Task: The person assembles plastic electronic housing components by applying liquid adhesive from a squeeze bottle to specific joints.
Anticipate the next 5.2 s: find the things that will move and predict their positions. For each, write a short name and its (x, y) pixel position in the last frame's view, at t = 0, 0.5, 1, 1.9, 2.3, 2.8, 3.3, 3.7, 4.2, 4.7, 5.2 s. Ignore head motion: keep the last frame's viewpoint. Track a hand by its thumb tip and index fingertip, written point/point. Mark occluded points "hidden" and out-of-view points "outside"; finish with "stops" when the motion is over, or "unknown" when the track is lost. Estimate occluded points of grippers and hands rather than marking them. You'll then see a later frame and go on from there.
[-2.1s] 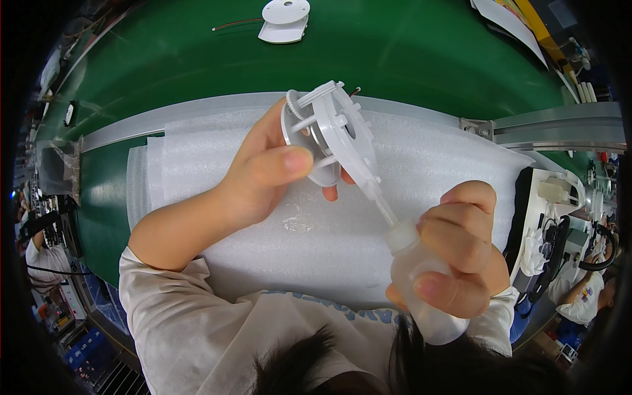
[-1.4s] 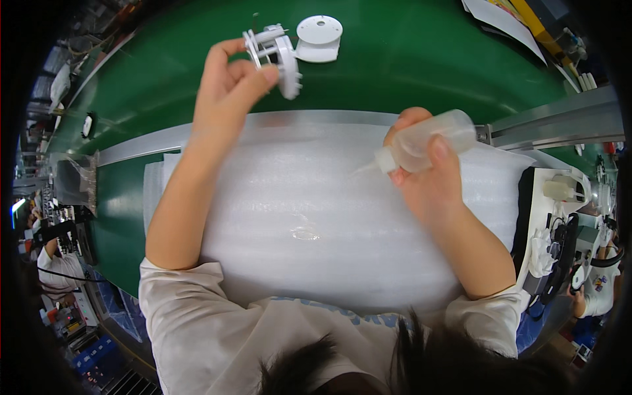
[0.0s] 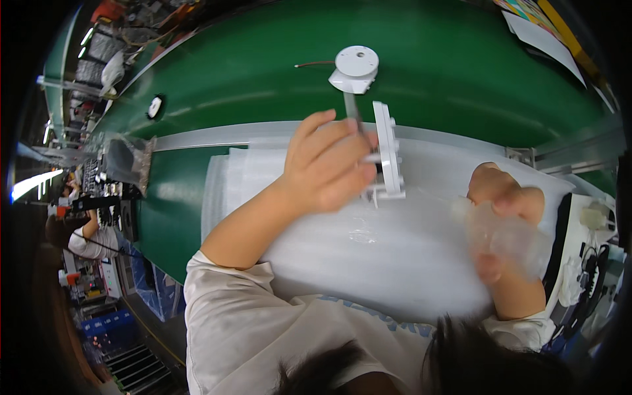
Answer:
translucent glue squeeze bottle: (504, 240) (485, 283) (471, 280) (461, 289) (458, 292) (458, 285) (456, 285) (456, 283) (474, 167) (470, 147) (472, 145)
white plastic housing with wire: (380, 156) (402, 201) (403, 201) (397, 180) (396, 179) (393, 185) (387, 166) (386, 162) (307, 81) (285, 84) (313, 90)
left hand: (370, 167)/(371, 168) (382, 238)/(399, 252) (385, 224)/(396, 249) (382, 200)/(389, 205) (388, 215)/(391, 150) (389, 223)/(379, 150) (392, 209)/(372, 147) (388, 199)/(371, 144) (327, 95)/(289, 60) (297, 82)/(264, 71) (346, 241)/(359, 213)
right hand: (467, 266)/(501, 194) (432, 317)/(486, 264) (425, 299)/(468, 267) (419, 306)/(460, 281) (422, 310)/(462, 290) (420, 305)/(460, 278) (421, 302)/(456, 279) (420, 296)/(458, 275) (498, 153)/(457, 147) (493, 127)/(456, 135) (496, 126)/(458, 128)

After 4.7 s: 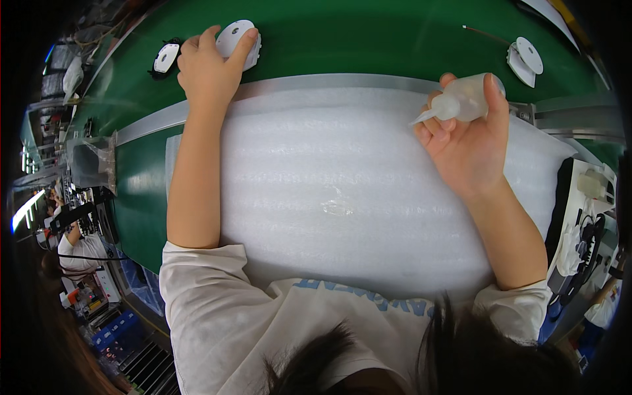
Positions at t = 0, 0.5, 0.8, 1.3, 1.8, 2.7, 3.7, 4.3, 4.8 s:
white plastic housing with wire: (238, 44) (263, 44) stops
left hand: (252, 41)/(214, 35) (323, 216)/(334, 183) (325, 210)/(322, 165) (334, 206)/(315, 161) (335, 208)/(315, 161) (337, 212)/(314, 162) (335, 212)/(315, 163) (340, 210)/(312, 161) (335, 215)/(320, 162)

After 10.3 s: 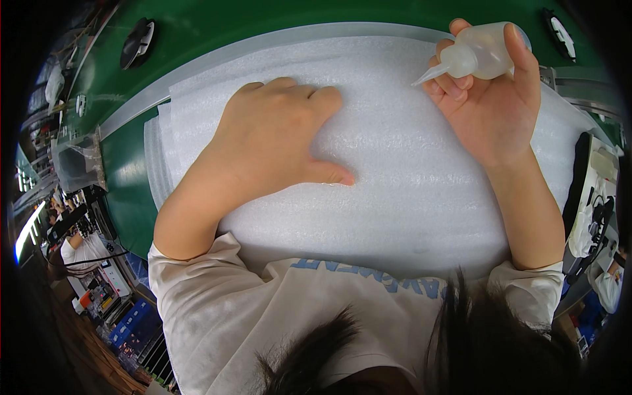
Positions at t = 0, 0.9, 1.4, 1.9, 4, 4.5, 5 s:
left hand: (340, 179)/(308, 126) (345, 188)/(327, 130) (353, 249)/(354, 175) (355, 241)/(353, 168) (348, 244)/(344, 200) (346, 244)/(349, 207) (346, 243)/(352, 210)

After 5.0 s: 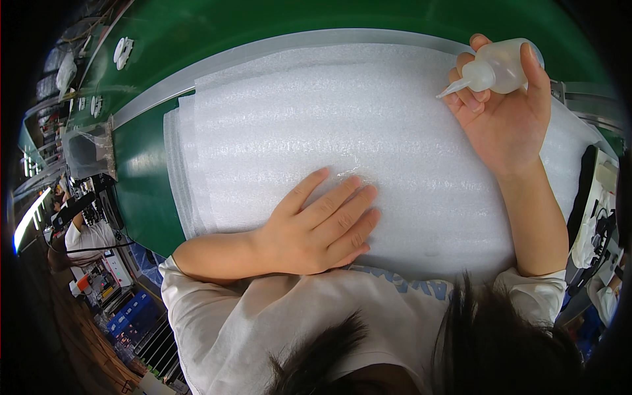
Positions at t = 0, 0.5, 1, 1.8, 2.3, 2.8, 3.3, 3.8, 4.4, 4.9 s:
left hand: (362, 247)/(370, 214) (355, 237)/(361, 203) (359, 240)/(376, 210) (357, 235)/(368, 198) (359, 234)/(372, 200) (359, 237)/(370, 205) (360, 239)/(371, 207) (356, 234)/(367, 205) (358, 230)/(364, 187) (358, 243)/(371, 207)

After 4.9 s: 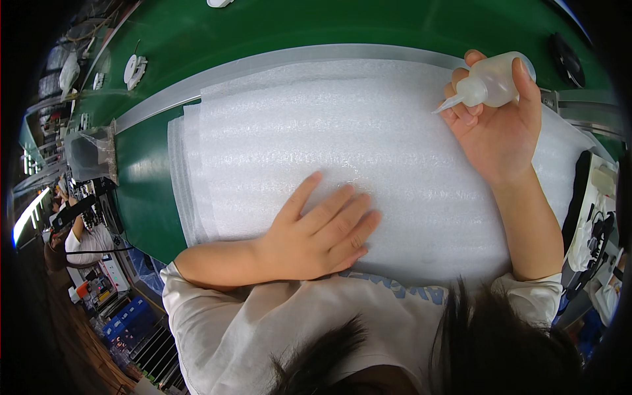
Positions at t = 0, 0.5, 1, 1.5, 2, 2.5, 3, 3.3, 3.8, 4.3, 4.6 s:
translucent glue squeeze bottle: (494, 81) (492, 81) (492, 81) (492, 81) (482, 82) (477, 83) (496, 93) (567, 261) (523, 289) (524, 275) (515, 283)
white plastic housing with wire: (219, 3) (219, 3) (219, 3) (219, 3) (219, 3) outside outside (366, 69) (403, 127) (408, 134) (402, 134)
left hand: (359, 251)/(371, 216) (357, 246)/(372, 216) (356, 248)/(376, 217) (350, 235)/(365, 202) (283, 162)/(291, 123) outside outside (352, 103)/(364, 78) (374, 181)/(377, 173) (370, 187)/(381, 167) (366, 187)/(374, 169)
right hand: (519, 61)/(469, 60) (518, 62)/(468, 61) (519, 63)/(470, 64) (514, 63)/(486, 70) (502, 62)/(473, 68) (491, 67)/(457, 70) (507, 87)/(462, 72) (508, 313)/(582, 221) (444, 324)/(537, 264) (448, 304)/(534, 246) (440, 296)/(515, 254)

